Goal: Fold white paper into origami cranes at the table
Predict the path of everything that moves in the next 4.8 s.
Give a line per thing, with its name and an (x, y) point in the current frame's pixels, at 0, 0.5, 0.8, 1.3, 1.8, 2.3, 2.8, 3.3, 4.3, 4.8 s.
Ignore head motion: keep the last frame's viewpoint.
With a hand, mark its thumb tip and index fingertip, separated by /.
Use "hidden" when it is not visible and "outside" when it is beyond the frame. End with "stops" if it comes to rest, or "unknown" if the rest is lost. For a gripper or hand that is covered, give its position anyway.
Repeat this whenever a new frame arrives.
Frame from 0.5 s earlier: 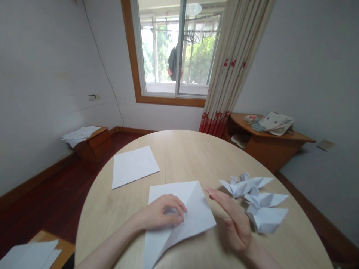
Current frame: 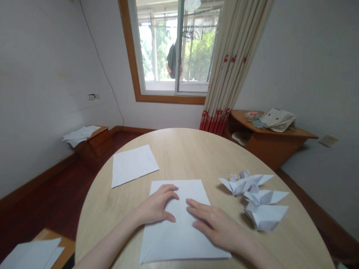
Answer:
white square paper sheet: (181, 214) (179, 211) (178, 211) (179, 208) (179, 198) (185, 198) (184, 199) (181, 200) stops
left hand: (177, 226)/(180, 202) (177, 216)/(181, 194) (176, 212)/(180, 193) (174, 211)/(180, 191) (163, 182)/(176, 195) (173, 193)/(173, 187) (173, 194)/(171, 186) (169, 188)/(163, 171) (179, 210)/(178, 182) (168, 191)/(175, 179)
right hand: (194, 223)/(184, 209) (197, 266)/(181, 212) (204, 255)/(182, 221) (211, 236)/(188, 221) (201, 205)/(200, 213) (205, 196)/(200, 189) (197, 207)/(186, 197) (188, 213)/(182, 198) (188, 213)/(183, 194) (188, 213)/(183, 194)

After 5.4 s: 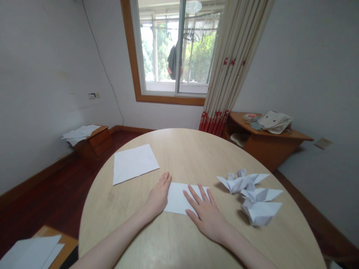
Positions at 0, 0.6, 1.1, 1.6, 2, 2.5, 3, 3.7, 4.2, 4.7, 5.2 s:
white square paper sheet: (180, 199) (182, 199) (183, 199) (185, 200) (185, 202) (184, 205) (181, 195) (177, 197) (180, 196) (182, 194) (184, 193)
left hand: (166, 188)/(173, 176) (175, 191)/(174, 177) (181, 201)/(179, 182) (182, 210)/(185, 182) (183, 214)/(186, 179) (182, 193)/(184, 178) (170, 181)/(175, 179) (170, 191)/(172, 187) (174, 204)/(176, 185) (170, 197)/(177, 188) (169, 193)/(173, 190)
right hand: (187, 210)/(183, 191) (186, 209)/(189, 189) (187, 210)/(188, 189) (197, 198)/(194, 182) (197, 195)/(194, 181) (204, 192)/(203, 174) (202, 199)/(194, 189) (197, 215)/(176, 205) (191, 224)/(178, 208) (205, 226)/(189, 210) (198, 220)/(191, 217)

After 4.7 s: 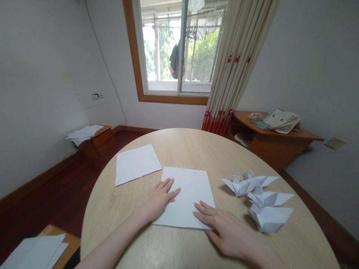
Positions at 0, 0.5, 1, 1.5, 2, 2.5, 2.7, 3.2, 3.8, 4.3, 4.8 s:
white square paper sheet: (186, 196) (188, 196) (187, 194) (189, 190) (189, 190) (190, 195) (191, 198) (186, 198) (184, 204) (183, 205) (183, 207)
left hand: (173, 199)/(180, 189) (172, 195)/(176, 192) (173, 200)/(171, 204) (174, 209)/(169, 210) (179, 209)/(175, 216) (175, 222)/(175, 225) (172, 229)/(174, 230) (177, 246)/(177, 234) (172, 244)/(184, 243) (184, 238)/(189, 226) (183, 243)/(199, 231)
right hand: (210, 231)/(193, 214) (203, 224)/(195, 221) (199, 204)/(206, 216) (207, 193)/(215, 206) (210, 205)/(204, 193) (204, 218)/(193, 226) (201, 220)/(197, 230) (194, 212)/(196, 217) (192, 206)/(191, 210) (194, 206)/(190, 208) (196, 205)/(188, 200)

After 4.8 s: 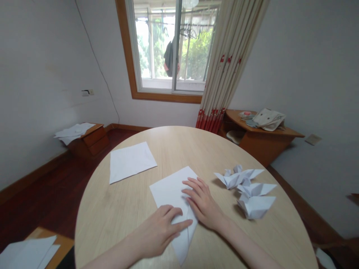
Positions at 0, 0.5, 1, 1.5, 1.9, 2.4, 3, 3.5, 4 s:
left hand: (178, 233)/(192, 222) (178, 234)/(191, 219) (179, 235)/(189, 217) (180, 236)/(188, 212) (180, 236)/(188, 207) (179, 217)/(186, 205) (190, 209)/(182, 204) (188, 207)/(182, 206) (187, 207)/(183, 207)
right hand: (190, 198)/(182, 194) (212, 214)/(204, 201) (195, 213)/(202, 219) (193, 206)/(199, 215) (193, 207)/(197, 213) (194, 205)/(196, 210) (194, 203)/(196, 207) (199, 224)/(189, 218) (199, 239)/(186, 220)

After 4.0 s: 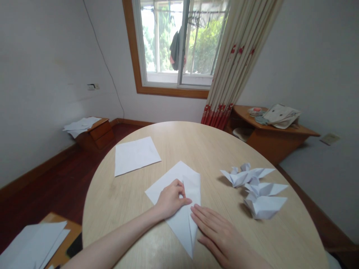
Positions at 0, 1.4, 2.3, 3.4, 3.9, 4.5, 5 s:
right hand: (202, 235)/(189, 216) (202, 244)/(187, 223) (204, 244)/(190, 228) (203, 244)/(192, 231) (202, 245)/(191, 229) (200, 247)/(190, 230) (200, 253)/(190, 231)

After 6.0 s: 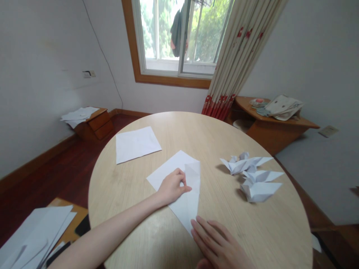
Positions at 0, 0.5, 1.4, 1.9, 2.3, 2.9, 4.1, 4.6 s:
right hand: (196, 255)/(191, 233) (205, 245)/(190, 229) (201, 242)/(191, 227) (201, 241)/(192, 227) (203, 235)/(190, 223) (206, 213)/(193, 203) (199, 255)/(191, 240) (202, 257)/(194, 247)

